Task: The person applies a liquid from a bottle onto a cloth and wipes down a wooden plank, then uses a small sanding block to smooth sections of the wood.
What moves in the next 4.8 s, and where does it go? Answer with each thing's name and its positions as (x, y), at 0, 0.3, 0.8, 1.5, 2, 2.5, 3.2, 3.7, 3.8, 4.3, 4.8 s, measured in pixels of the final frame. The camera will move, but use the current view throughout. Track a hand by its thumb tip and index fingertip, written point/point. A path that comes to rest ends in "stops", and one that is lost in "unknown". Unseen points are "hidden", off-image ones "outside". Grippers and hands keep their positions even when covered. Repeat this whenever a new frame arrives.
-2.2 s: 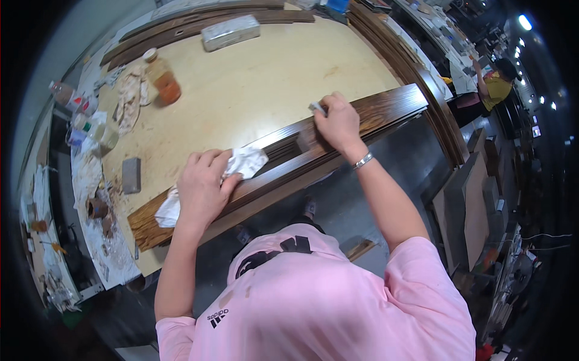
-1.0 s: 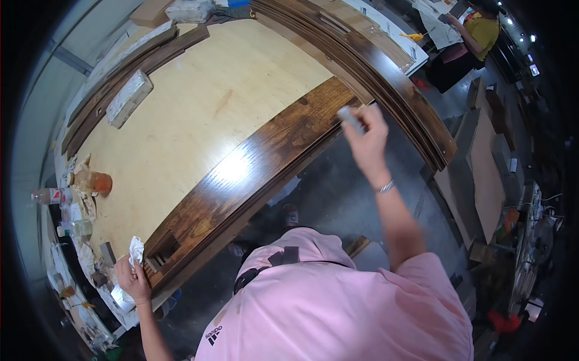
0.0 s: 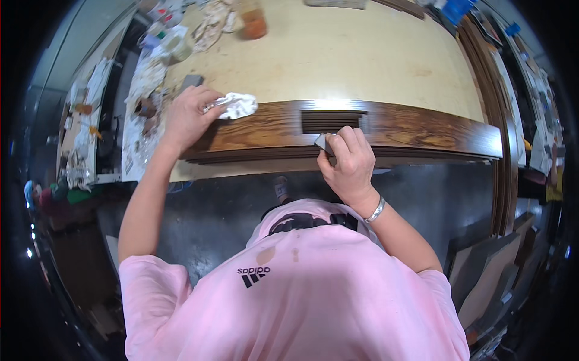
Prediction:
stained white wiping cloth: (232, 106) (229, 111) (238, 110) (234, 146) (219, 147) (271, 154) (205, 129) (211, 125) stops
small gray-brown sanding block: (324, 143) (190, 161) (299, 153) (385, 99) (377, 96) (382, 96) (306, 91) (257, 107) (267, 107) (285, 110) (280, 112)
left hand: (223, 109)/(220, 101) (208, 116)/(203, 109) (213, 119)/(212, 109) (206, 151)/(222, 137) (208, 158)/(210, 140) (252, 165)/(256, 153) (240, 124)/(229, 101) (156, 171)/(161, 163) (102, 228)/(126, 217) (96, 293)/(108, 273) (129, 227)/(138, 220)
right hand: (329, 150)/(329, 141) (202, 167)/(201, 162) (306, 160)/(301, 149) (383, 96)/(383, 97) (377, 96)/(378, 95) (381, 96)/(381, 96) (309, 84)/(308, 69) (260, 96)/(253, 87) (268, 95)/(263, 87) (279, 103)/(276, 92) (274, 105)/(270, 93)

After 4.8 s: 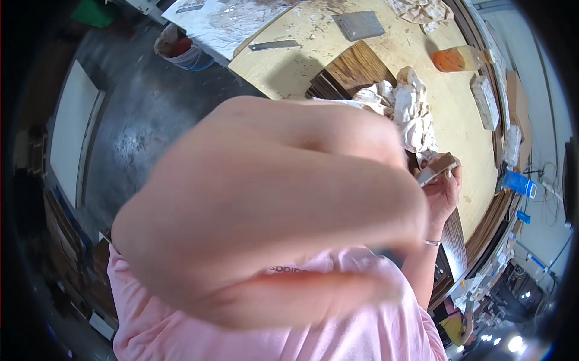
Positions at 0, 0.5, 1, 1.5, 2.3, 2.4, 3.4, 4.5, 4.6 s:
stained white wiping cloth: (405, 108) (405, 108) (405, 108) (424, 140) (445, 124) (445, 124) (469, 235) (465, 272) (465, 278)
small gray-brown sanding block: (436, 170) (436, 173) (447, 165) (230, 197) (353, 27) (351, 34) (337, 27) stops
left hand: (391, 252)/(370, 217) (463, 325)/(473, 313) (426, 185)/(434, 154) (389, 140)/(419, 127) (338, 65)/(341, 39) (327, 52)/(333, 32) (394, 97)/(391, 89) (358, 54)/(348, 49) (359, 53)/(348, 47)
right hand: (448, 172)/(447, 154) (448, 176)/(449, 161) (459, 177)/(457, 150) (264, 207)/(218, 145) (358, 23)/(355, 15) (351, 45)/(351, 32) (467, 224)/(474, 220) (464, 264)/(465, 261) (466, 272)/(463, 270)

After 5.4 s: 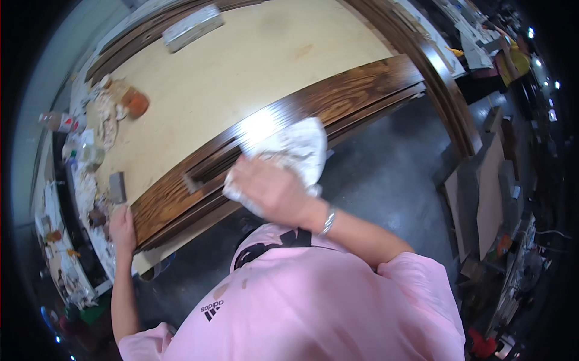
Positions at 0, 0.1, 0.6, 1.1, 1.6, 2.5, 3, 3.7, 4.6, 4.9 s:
stained white wiping cloth: (289, 155) (285, 139) (121, 251) (117, 232) (145, 206) (104, 251) (253, 115) (373, 69) (418, 64) (418, 59)
left hand: (128, 209)/(128, 211) (132, 208)/(131, 211) (107, 215)/(106, 195) (128, 217)/(117, 188) (164, 205)/(153, 187) (110, 249)/(98, 239) (162, 192)/(159, 189) (153, 203)/(152, 198) (146, 202)/(146, 201) (146, 197)/(147, 197)
right hand: (250, 190)/(238, 175) (296, 130)/(292, 111) (127, 223)/(125, 210) (274, 173)/(234, 125) (265, 166)/(239, 131) (260, 167)/(230, 132) (283, 118)/(275, 94) (364, 76)/(369, 67) (407, 69)/(411, 67) (413, 64)/(420, 66)

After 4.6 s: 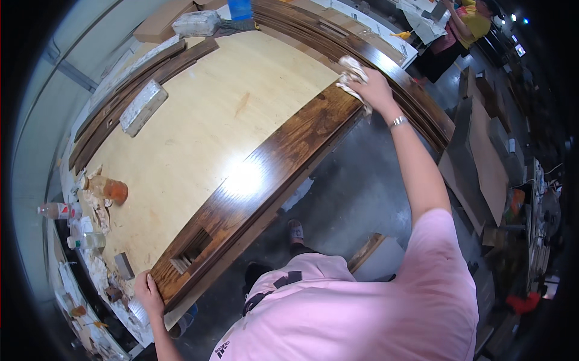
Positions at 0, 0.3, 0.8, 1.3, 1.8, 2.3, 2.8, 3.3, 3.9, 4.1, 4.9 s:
stained white wiping cloth: (353, 76) (355, 66) (297, 124) (183, 248) (224, 266) (387, 180) (432, 132) (395, 104) (342, 127) (265, 170) (170, 245)
left hand: (148, 276)/(149, 274) (148, 272)/(149, 271) (143, 271)/(145, 270) (158, 279)/(145, 261) (234, 286)/(225, 263) (384, 191)/(379, 177) (434, 147)/(436, 130) (401, 109)/(391, 101) (326, 132)/(320, 117) (219, 189)/(219, 172) (156, 252)/(156, 241)
right hand: (347, 83)/(352, 78) (356, 72)/(364, 70) (310, 146)/(301, 140) (189, 264)/(183, 249) (246, 273)/(238, 254) (418, 100)/(420, 92) (423, 101)/(423, 102) (423, 102)/(421, 96) (365, 99)/(355, 99) (283, 125)/(275, 122) (121, 193)/(127, 187)

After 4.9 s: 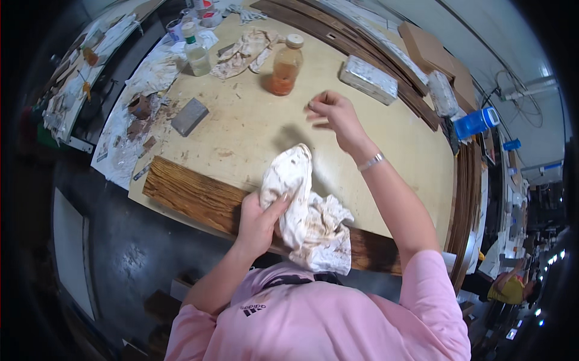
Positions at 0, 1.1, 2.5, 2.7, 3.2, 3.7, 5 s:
stained white wiping cloth: (306, 212) (300, 202) (301, 212) (295, 212) (409, 299) (425, 298) (423, 322)
plastic bottle of orange liquid: (286, 68) (359, 149) (268, 67) (268, 67) (268, 67) hidden hidden
left hand: (286, 196)/(293, 186) (290, 169)/(294, 138) (287, 202)/(295, 168) (281, 198)/(285, 168) (410, 296)/(417, 281) (434, 304)/(445, 294) (432, 318)/(430, 315)
right hand: (308, 103)/(310, 104) (365, 159)/(357, 132) (280, 75)/(295, 63) (366, 113)/(372, 104) (466, 273)/(469, 275) (451, 287)/(448, 291) (453, 287)/(454, 281)

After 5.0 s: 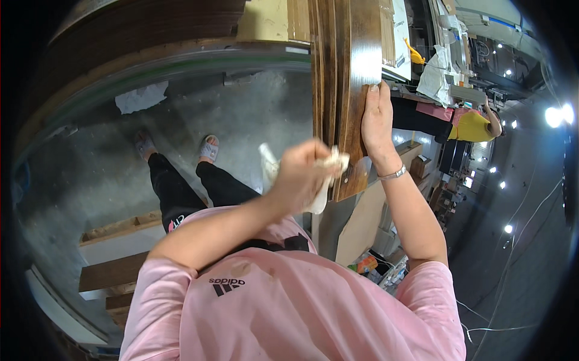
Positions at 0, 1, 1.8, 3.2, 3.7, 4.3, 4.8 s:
stained white wiping cloth: (318, 176) (320, 179) (320, 176) (283, 175) (315, 171) (285, 180) (296, 167)
left hand: (339, 164)/(333, 156) (335, 167)/(331, 164) (336, 171)/(331, 166) (330, 198)/(324, 195) (339, 164)/(329, 163) (324, 200)/(314, 196) (312, 170)/(307, 164)
right hand: (372, 85)/(370, 76) (372, 80)/(369, 75) (372, 77)/(366, 75) (339, 88)/(376, 58) stops

